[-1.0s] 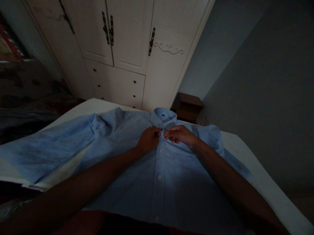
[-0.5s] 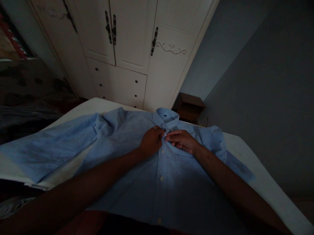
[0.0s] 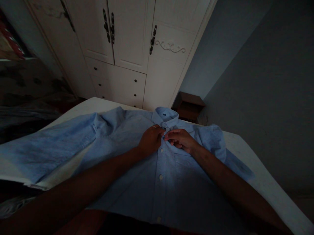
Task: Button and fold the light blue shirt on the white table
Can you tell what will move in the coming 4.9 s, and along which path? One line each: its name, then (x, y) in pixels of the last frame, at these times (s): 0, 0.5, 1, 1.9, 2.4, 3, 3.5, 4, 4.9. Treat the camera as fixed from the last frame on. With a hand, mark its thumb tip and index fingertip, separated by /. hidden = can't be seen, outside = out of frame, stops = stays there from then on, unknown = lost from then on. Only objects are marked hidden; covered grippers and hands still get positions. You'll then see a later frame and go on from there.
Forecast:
left hand: (160, 134)/(165, 136) (162, 134)/(166, 134) (162, 133)/(162, 135) (163, 132)/(164, 133) (164, 136)/(164, 132) (165, 134)/(165, 133) (164, 139)/(169, 133) (164, 135)/(166, 132) (161, 135)/(163, 132)
right hand: (166, 136)/(166, 137) (165, 137)/(166, 137) (166, 138)/(166, 137) (168, 138)/(161, 133) (169, 137)/(166, 139) (168, 138)/(166, 138) (168, 138)/(166, 138) (167, 138)/(166, 135) (167, 138)/(164, 133)

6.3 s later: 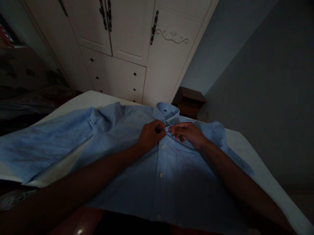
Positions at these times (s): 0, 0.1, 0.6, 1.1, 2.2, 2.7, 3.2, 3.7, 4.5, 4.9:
left hand: (164, 131)/(165, 128) (164, 131)/(166, 128) (165, 133)/(168, 129) (166, 131)/(164, 135) (163, 131)/(162, 135) (159, 131)/(161, 135) (154, 123)/(157, 116) (158, 117)/(163, 116) (161, 119)/(166, 120) (160, 117)/(163, 116)
right hand: (171, 129)/(169, 131) (171, 131)/(169, 132) (168, 133)/(169, 134) (169, 135)/(169, 136) (167, 135)/(168, 136) (163, 133)/(165, 136) (175, 129)/(172, 125) (196, 128)/(198, 125) (176, 120)/(167, 115) (170, 122)/(166, 121)

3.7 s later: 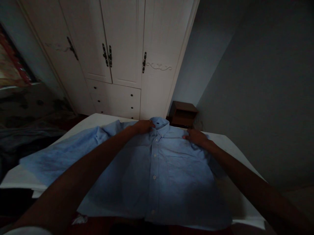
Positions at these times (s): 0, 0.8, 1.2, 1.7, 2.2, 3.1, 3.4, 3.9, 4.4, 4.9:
left hand: (151, 130)/(155, 128) (154, 131)/(159, 131) (153, 129)/(156, 128) (158, 126)/(157, 126) (160, 126)/(160, 127) (160, 127)/(160, 129) (157, 123)/(156, 125) (152, 121)/(152, 122) (153, 129)/(152, 129) (158, 129)/(160, 127)
right hand: (184, 136)/(187, 133) (166, 131)/(158, 127) (161, 133)/(158, 132) (161, 134)/(160, 134) (162, 133)/(162, 134) (162, 134)/(160, 134) (166, 133)/(164, 131) (169, 133)/(167, 135) (166, 134)/(165, 133) (160, 133)/(159, 134)

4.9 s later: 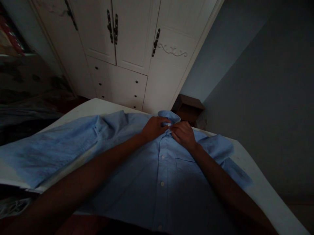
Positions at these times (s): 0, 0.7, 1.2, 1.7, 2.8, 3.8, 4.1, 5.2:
left hand: (169, 126)/(171, 124) (169, 127)/(172, 127) (169, 127)/(171, 128) (170, 138)/(172, 128) (166, 133)/(166, 132) (166, 132)/(168, 131) (167, 132)/(169, 131) (165, 131)/(165, 131)

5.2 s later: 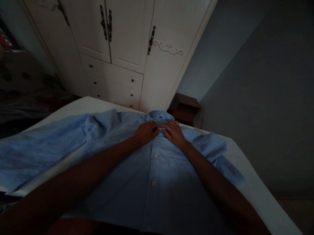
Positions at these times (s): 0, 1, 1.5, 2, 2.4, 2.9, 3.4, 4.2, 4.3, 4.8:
right hand: (161, 130)/(158, 128) (161, 129)/(161, 134) (162, 128)/(163, 128) (158, 128)/(161, 131) (158, 129)/(160, 132) (159, 129)/(159, 130) (158, 130)/(158, 130) (158, 132)/(159, 132) stops

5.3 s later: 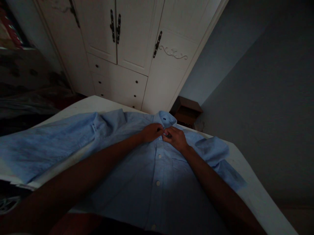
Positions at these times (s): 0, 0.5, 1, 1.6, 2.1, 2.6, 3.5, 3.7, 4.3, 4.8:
light blue button-up shirt: (154, 168) (154, 169) (154, 168) (154, 169) (153, 168) (153, 168) (154, 165) (153, 155) (151, 160) (151, 160)
left hand: (162, 131)/(163, 134) (161, 131)/(161, 130) (163, 129)/(165, 126) (162, 126)/(162, 126) (162, 126)/(163, 128) (162, 127)/(164, 127) (153, 116)/(154, 115) (154, 109)/(156, 107) (151, 115)/(150, 117) (148, 114)/(147, 115)
right hand: (163, 134)/(164, 135) (163, 133)/(164, 126) (164, 131)/(164, 129) (168, 128)/(168, 130) (165, 129)/(164, 130) (165, 128)/(164, 130) (176, 122)/(177, 123) (173, 113)/(177, 114) (176, 126)/(177, 125) (181, 127)/(178, 120)

